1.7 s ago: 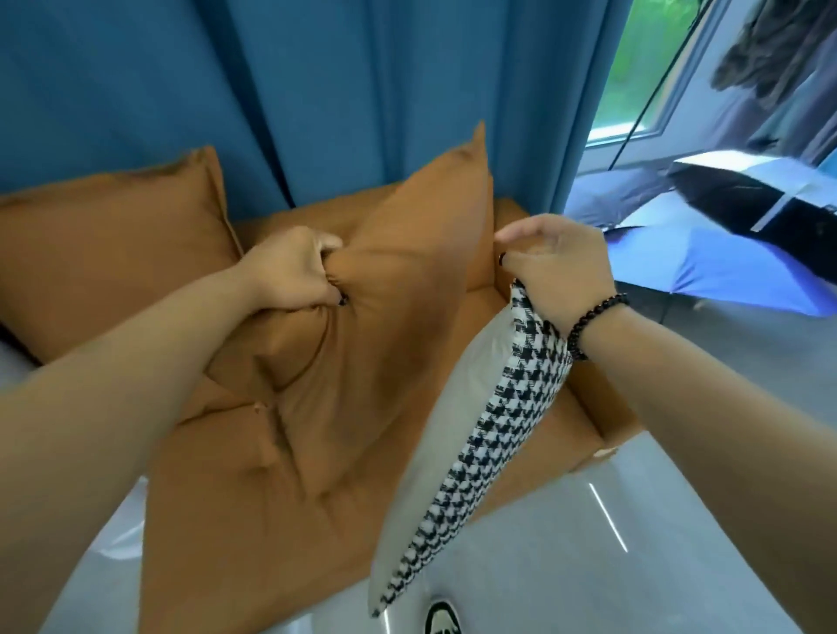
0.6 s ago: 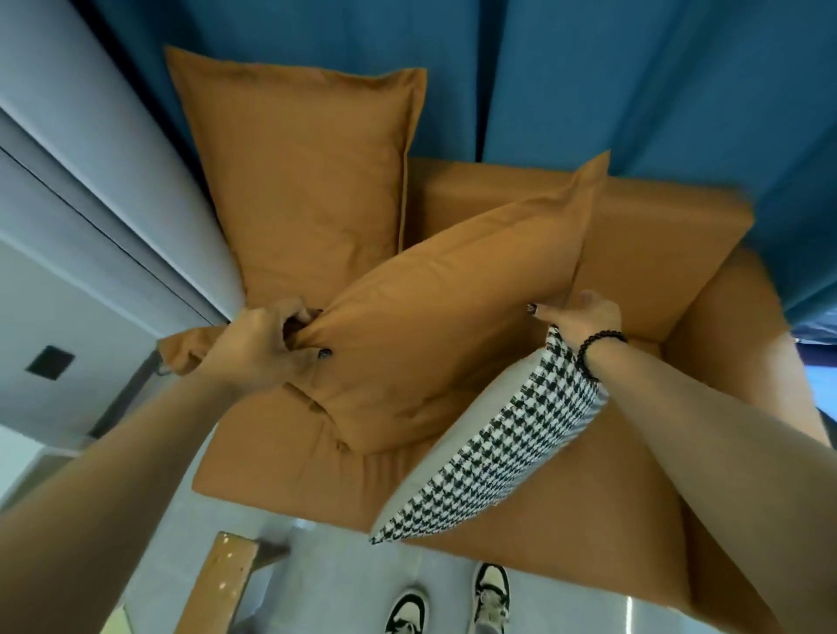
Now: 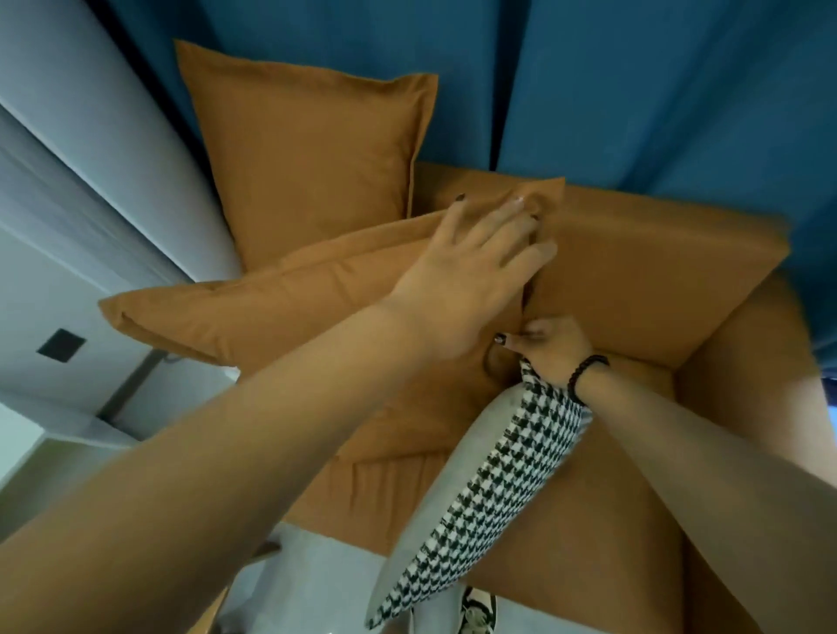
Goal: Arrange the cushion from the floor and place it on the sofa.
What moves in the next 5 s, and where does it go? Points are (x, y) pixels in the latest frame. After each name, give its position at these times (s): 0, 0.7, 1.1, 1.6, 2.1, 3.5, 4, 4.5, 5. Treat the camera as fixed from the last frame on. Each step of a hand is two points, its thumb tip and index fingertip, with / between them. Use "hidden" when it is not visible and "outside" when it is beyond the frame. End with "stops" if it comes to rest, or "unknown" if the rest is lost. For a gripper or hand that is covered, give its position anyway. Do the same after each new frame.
brown rectangular cushion: (379, 333) (373, 325) (502, 370) (554, 381) (556, 338) (577, 262) stops
houndstooth cushion: (477, 490) (482, 488) (562, 490) (602, 480) (635, 417) (593, 360) (523, 282) (419, 296) (403, 317)
left hand: (483, 304)/(552, 235) (437, 260)/(461, 267) (418, 329)/(429, 306) (493, 366)/(493, 304) (501, 284)/(494, 259) (599, 332)/(584, 297) (506, 241)/(511, 226) (399, 246)/(379, 195) (348, 284)/(340, 269)
right hand: (501, 334)/(528, 362) (528, 386)/(567, 335) (600, 374)/(620, 384) (630, 380)/(651, 349) (670, 290)/(678, 292) (610, 228)/(617, 204) (564, 270)/(569, 221) (423, 258)/(422, 242) (461, 298)/(465, 289)

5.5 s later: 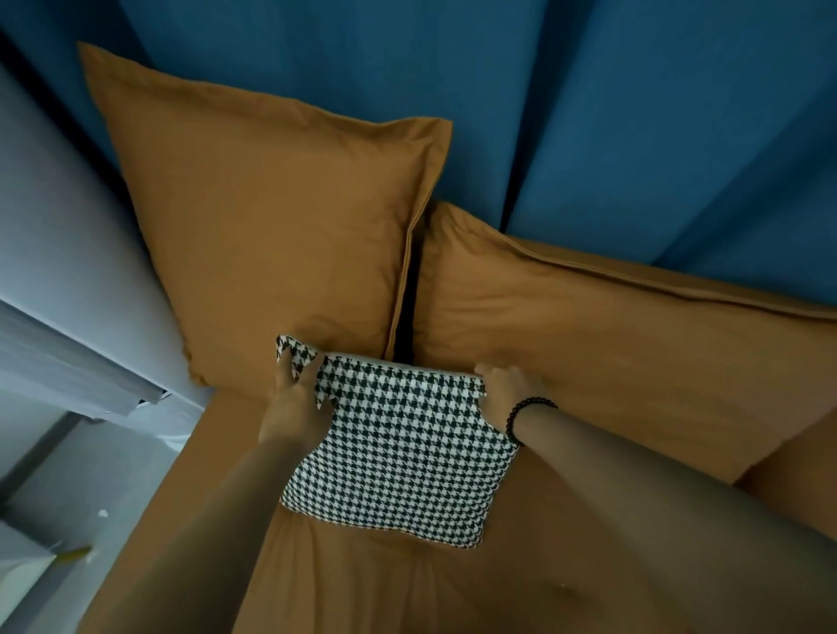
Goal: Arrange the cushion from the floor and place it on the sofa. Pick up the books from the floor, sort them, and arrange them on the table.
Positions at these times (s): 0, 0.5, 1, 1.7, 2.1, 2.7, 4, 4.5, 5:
left hand: (329, 403)/(315, 354) (348, 417)/(353, 404) outside/(217, 594) outside outside outside outside outside outside
right hand: (489, 394)/(479, 373) (475, 425)/(466, 417) outside outside outside outside outside outside outside

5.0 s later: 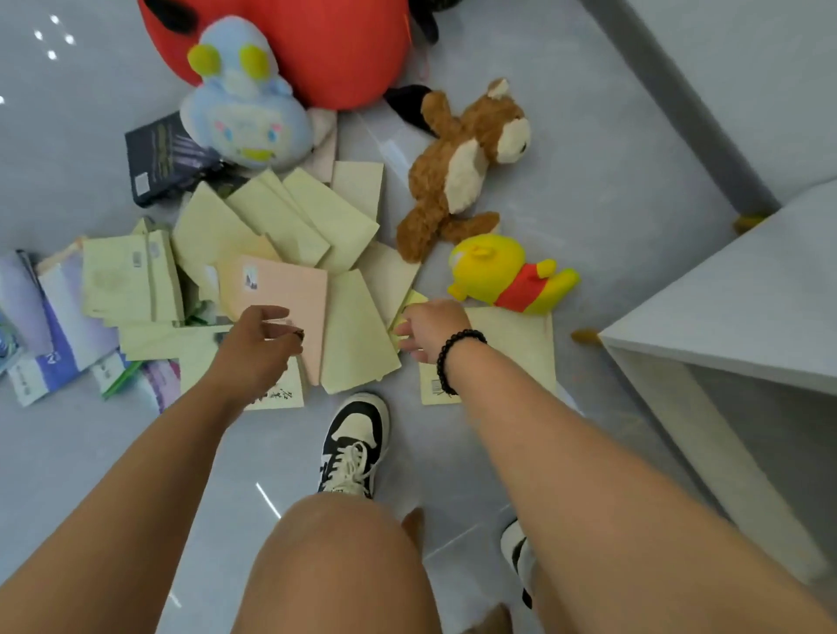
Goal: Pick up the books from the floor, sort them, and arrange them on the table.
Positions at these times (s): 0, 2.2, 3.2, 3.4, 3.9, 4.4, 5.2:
pale green Hamlet book: (235, 370) (285, 312) (493, 321) (520, 357) (520, 442) hidden hidden
pink book: (281, 298) (313, 239) (598, 242) (655, 294) (748, 376) hidden hidden
thin pale green booklet: (356, 333) (373, 359) (568, 444) (559, 494) outside outside outside
thick yellow book: (246, 261) (259, 242) (499, 214) (546, 241) (567, 279) hidden hidden
left hand: (308, 337)/(295, 313) (286, 323)/(315, 319) (393, 251)/(443, 270) (447, 306)/(460, 311) (409, 314)/(414, 280) (789, 514)/(751, 411) outside
right hand: (411, 324)/(412, 319) (310, 288)/(342, 277) (555, 336)/(567, 307) (584, 377)/(598, 344) (647, 542)/(650, 492) unknown

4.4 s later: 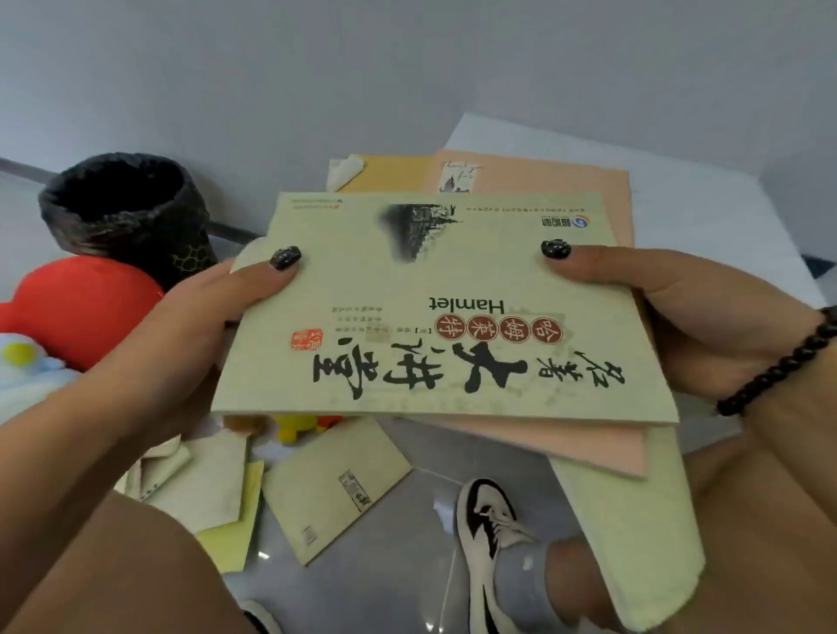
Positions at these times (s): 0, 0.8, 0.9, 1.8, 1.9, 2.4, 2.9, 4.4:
pale green Hamlet book: (442, 307) (651, 259) (657, 248) (663, 225) (671, 214) (670, 199) (656, 195) (606, 164)
pink book: (536, 183) (739, 200) (740, 195) (674, 293) (680, 281) (683, 262) (681, 253) (717, 122)
thin pale green booklet: (634, 523) (796, 365) (794, 362) (767, 343) (771, 329) (758, 313) (789, 282) outside
thick yellow book: (386, 175) outside outside outside outside outside outside outside
cream book with maroon corners: hidden (594, 180) (590, 181) (574, 172) (580, 165) (569, 170) (569, 167) hidden
beige book with small blue picture: hidden hidden hidden hidden hidden (707, 264) (712, 250) (789, 163)
left hand: (283, 267)/(307, 277) (599, 307)/(563, 243) (600, 297)/(566, 224) (610, 300)/(567, 183) (634, 294)/(572, 177) (626, 258)/(578, 172) (580, 232)/(581, 185) (573, 154)/(544, 128)
right hand: (560, 271)/(512, 254) (728, 233)/(758, 233) (734, 233)/(753, 235) (741, 232)/(770, 223) (735, 244)/(775, 226) (686, 298)/(769, 231) (718, 248)/(735, 229) (666, 162)/(664, 118)

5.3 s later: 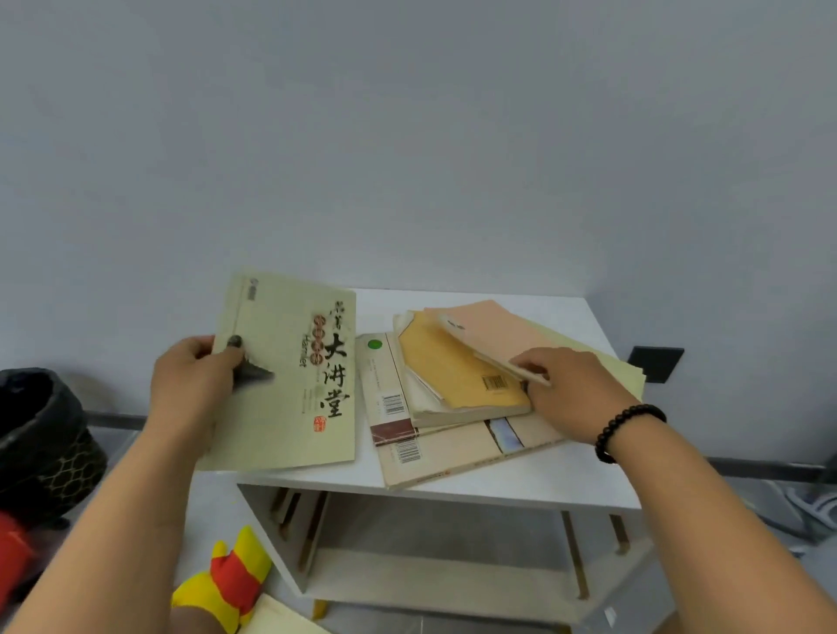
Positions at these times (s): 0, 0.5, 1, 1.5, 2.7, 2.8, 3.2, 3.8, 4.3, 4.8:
pale green Hamlet book: (285, 376) (369, 310) (387, 212) (588, 268) (350, 423) (345, 425) (376, 410) (376, 410) (360, 431) (361, 426)
pink book: (494, 337) (542, 228) (418, 324) (480, 304) (350, 348) (345, 365) (353, 363) (353, 363) (349, 417) (350, 415)
thin pale green booklet: (604, 369) (604, 369) (604, 369) (604, 369) (570, 300) (571, 297) (497, 296) (379, 276) (328, 367) (334, 361)
thick yellow book: (455, 369) (455, 369) (455, 369) (455, 369) (455, 369) (455, 369) (455, 369) (455, 369) (435, 330) (456, 345)
left hand: (239, 347)/(244, 346) (310, 313)/(314, 298) (353, 280)/(370, 292) (470, 319)/(416, 297) (319, 333)/(318, 358) (318, 349)/(306, 379) (355, 324)/(328, 292) (345, 314)/(357, 302) (285, 379)/(286, 381) (334, 395)/(289, 352)
right hand: (531, 381)/(506, 375) (601, 284)/(588, 250) (480, 360)/(463, 355) (515, 337)/(518, 323) (608, 319)/(588, 326) (619, 306)/(588, 307) (563, 289)/(532, 276) (454, 325)/(447, 322) (397, 411)/(435, 342) (401, 404)/(411, 357)

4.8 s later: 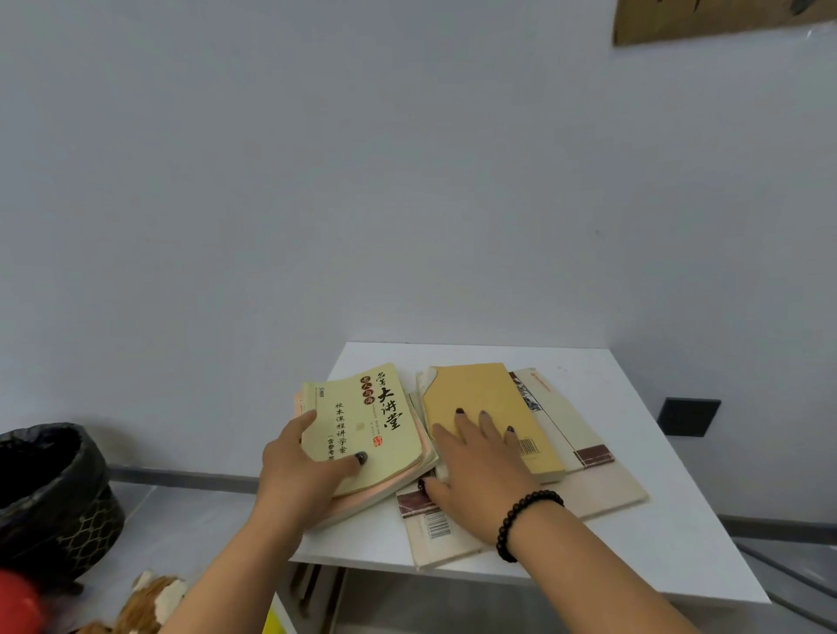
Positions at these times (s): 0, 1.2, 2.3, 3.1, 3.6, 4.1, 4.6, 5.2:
pale green Hamlet book: (386, 493) (377, 503) (409, 291) (367, 290) hidden hidden hidden hidden
pink book: (379, 489) (379, 489) (423, 308) (361, 301) (383, 449) (380, 436) (390, 420) (390, 420)
thin pale green booklet: (360, 425) (375, 423) (367, 377) hidden hidden hidden hidden hidden
thick yellow book: (487, 416) (464, 425) (453, 423) (382, 392) (316, 437) (333, 437) (312, 447) (312, 447)
cream book with maroon corners: (556, 421) (556, 421) (556, 421) (556, 421) (486, 428) (480, 411) (519, 431) (539, 387)
left hand: (358, 459)/(314, 412) (367, 437)/(371, 426) (463, 420)/(377, 357) (375, 375)/(355, 383) (320, 413)/(298, 446) (344, 411)/(295, 363) (497, 438)/(508, 427) (445, 382)/(470, 362)
right hand: (427, 469)/(436, 418) (514, 416)/(503, 382) (468, 389)/(510, 329) (445, 438)/(457, 396) (418, 502)/(439, 431) (485, 382)/(492, 409) (528, 406)/(524, 429) (587, 372)/(686, 358)

